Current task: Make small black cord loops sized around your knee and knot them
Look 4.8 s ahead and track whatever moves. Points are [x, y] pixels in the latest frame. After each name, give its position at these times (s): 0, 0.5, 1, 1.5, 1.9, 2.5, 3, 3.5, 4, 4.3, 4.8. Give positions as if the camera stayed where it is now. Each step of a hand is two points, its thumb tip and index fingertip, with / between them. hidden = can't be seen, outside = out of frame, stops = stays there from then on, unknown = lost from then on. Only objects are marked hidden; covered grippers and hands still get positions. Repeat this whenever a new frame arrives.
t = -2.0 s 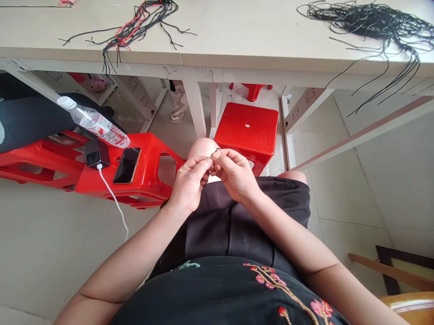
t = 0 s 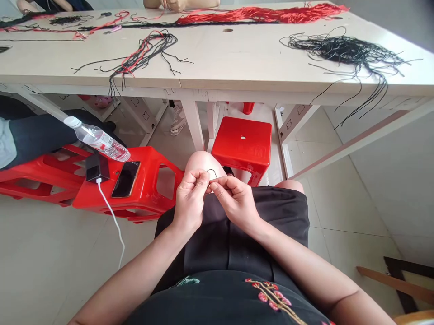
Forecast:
thin black cord: [212, 176] [213, 178] [213, 187] [211, 188] [214, 186] [208, 192] [206, 193] [210, 192] [211, 186] [215, 181] [212, 181]
left hand: [210, 173]/[205, 179] [213, 174]/[206, 180] [211, 177]/[213, 182] [206, 189]/[206, 184] [204, 191]/[204, 190] [207, 194]/[203, 182] [206, 197]/[203, 181] [210, 196]/[207, 182] [196, 193]/[198, 185] [199, 190]/[197, 193] [194, 182]/[192, 188]
right hand: [212, 186]/[209, 190] [212, 188]/[209, 197] [217, 187]/[219, 196] [219, 190]/[221, 193] [224, 179]/[223, 169] [211, 200]/[212, 199] [213, 192]/[216, 197] [213, 192]/[215, 196] [229, 180]/[228, 183] [239, 170]/[239, 172] [240, 172]/[239, 175]

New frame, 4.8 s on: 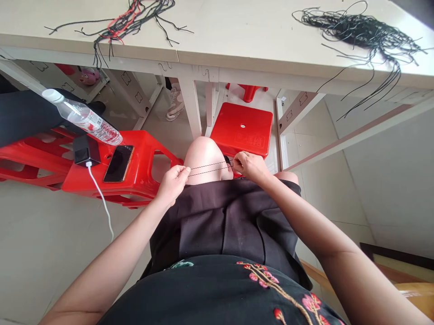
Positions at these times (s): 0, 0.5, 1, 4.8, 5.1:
thin black cord: [209, 168] [223, 164] [206, 171] [194, 179] [179, 184]
left hand: [190, 168]/[188, 175] [190, 173]/[188, 177] [190, 173]/[188, 177] [190, 174]/[193, 178] [170, 175]/[171, 177]
right hand: [238, 160]/[237, 163] [276, 142]/[273, 142] [270, 145]/[266, 145] [194, 186]/[193, 173] [187, 186]/[184, 184]

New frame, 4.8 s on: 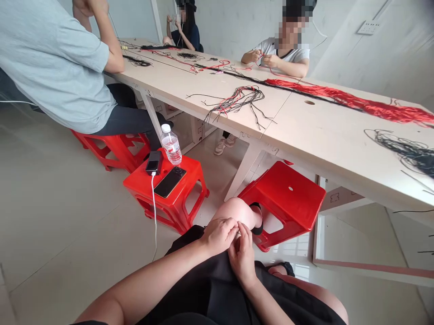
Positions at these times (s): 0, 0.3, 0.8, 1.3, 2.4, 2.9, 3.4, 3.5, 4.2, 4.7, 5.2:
thin black cord: [237, 232] [220, 227] [211, 223] [212, 223] [216, 221] [229, 224] [246, 238] [253, 245] [286, 265] [277, 272] [278, 250]
black power bank with white cable: [155, 162] [155, 162] [157, 159] [154, 169] [141, 169] stops
left hand: [236, 225]/[237, 231] [216, 215]/[215, 217] [163, 168]/[154, 161] [171, 176]/[169, 168] [206, 210]/[211, 203] [230, 227]/[229, 226] [241, 240]/[239, 244] [251, 247]/[248, 252] [283, 262]/[280, 268] [273, 274]/[273, 279] [274, 253]/[271, 256]
right hand: [233, 239]/[237, 224] [227, 234]/[224, 230] [221, 230]/[219, 226] [222, 231]/[219, 226] [226, 228]/[222, 222] [232, 227]/[227, 228] [252, 237]/[248, 240] [261, 242]/[258, 247] [294, 262]/[292, 272] [285, 270]/[283, 278] [284, 245]/[283, 254]

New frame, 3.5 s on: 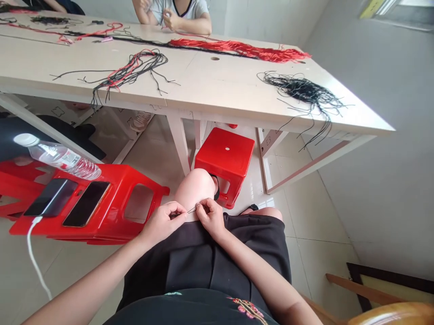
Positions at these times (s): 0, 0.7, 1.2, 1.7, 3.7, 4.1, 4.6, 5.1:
thin black cord: [191, 210] [221, 211] [214, 220] [212, 203] [209, 204] [200, 202] [210, 200] [197, 202]
left hand: [186, 214]/[186, 219] [215, 210]/[216, 216] [208, 224]/[209, 227] [206, 207]/[208, 211] [191, 204]/[194, 207] [197, 201]/[198, 204] [200, 199]/[199, 201] [197, 204]/[194, 196]
right hand: [199, 205]/[199, 210] [227, 206]/[229, 213] [221, 215]/[223, 221] [216, 197]/[220, 204] [237, 191]/[236, 188] [198, 210]/[195, 203] [229, 201]/[227, 200] [199, 201]/[210, 183]

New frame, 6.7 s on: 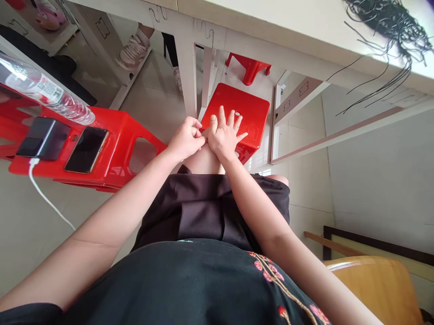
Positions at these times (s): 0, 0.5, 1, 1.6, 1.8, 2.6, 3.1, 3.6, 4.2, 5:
left hand: [203, 142]/[200, 129] [203, 134]/[198, 123] [206, 132]/[201, 120] [199, 138]/[199, 134] [199, 136]/[199, 130] [194, 132]/[195, 124] [196, 136]/[196, 130] [194, 129]/[195, 128] [195, 135]/[196, 126] [194, 133]/[193, 126]
right hand: [212, 117]/[220, 108] [207, 105]/[220, 107] [209, 102]/[219, 109] [206, 102]/[214, 113] [206, 103]/[214, 113] [204, 104]/[211, 114] [204, 105]/[210, 116] [204, 106]/[210, 116] stops

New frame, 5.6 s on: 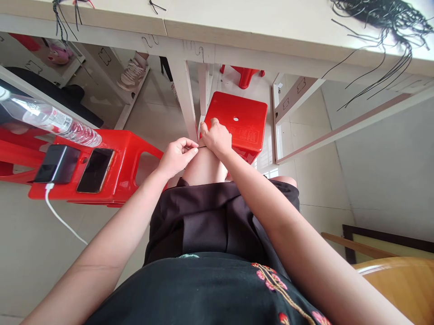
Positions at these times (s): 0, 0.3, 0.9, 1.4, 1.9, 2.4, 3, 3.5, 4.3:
thin black cord: [201, 147] [201, 147] [201, 147] [205, 145] [208, 145] [211, 152] [218, 160] [216, 165] [203, 165]
left hand: [198, 150]/[197, 148] [196, 148]/[195, 142] [196, 150]/[194, 142] [208, 148]/[207, 142] [207, 146]/[207, 150] [209, 149]/[208, 153] [220, 163]/[214, 168] [215, 163]/[212, 167] [199, 165]/[194, 174]
right hand: [203, 121]/[207, 127] [203, 120]/[208, 127] [204, 116]/[207, 129] [207, 113]/[206, 130] [211, 112]/[206, 128] [212, 156]/[210, 156] [222, 155]/[216, 159] [218, 157]/[212, 163] [212, 162]/[210, 168]

